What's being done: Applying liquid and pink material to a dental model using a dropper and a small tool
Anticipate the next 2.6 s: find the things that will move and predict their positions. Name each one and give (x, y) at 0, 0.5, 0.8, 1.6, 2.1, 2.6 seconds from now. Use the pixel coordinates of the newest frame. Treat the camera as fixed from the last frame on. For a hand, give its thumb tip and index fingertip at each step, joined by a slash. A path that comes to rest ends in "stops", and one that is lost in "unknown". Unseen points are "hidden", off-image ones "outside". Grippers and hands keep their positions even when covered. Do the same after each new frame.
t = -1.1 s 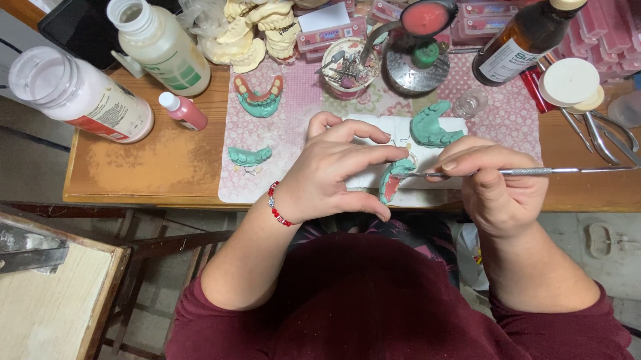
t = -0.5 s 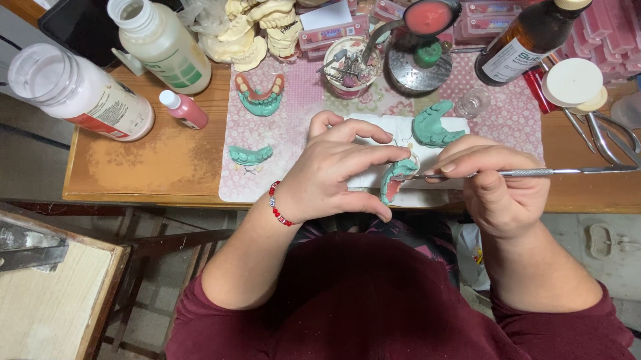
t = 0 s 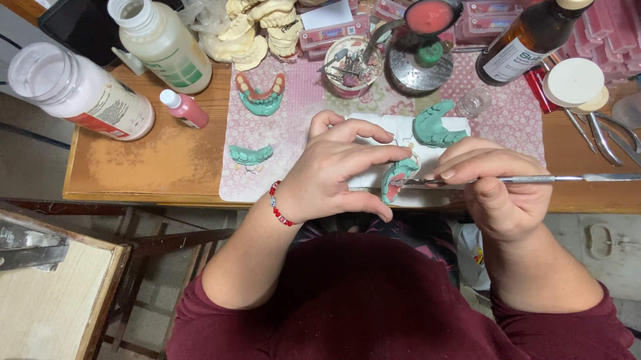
metal dental spatula: (527, 179) (604, 134) (579, 110) (520, 140) (509, 138) (510, 140)
right hand: (481, 182)/(447, 179) (585, 120)/(551, 120) (538, 93)/(521, 101) (492, 147)/(464, 151) (478, 148)/(450, 152) (476, 151)/(447, 156)

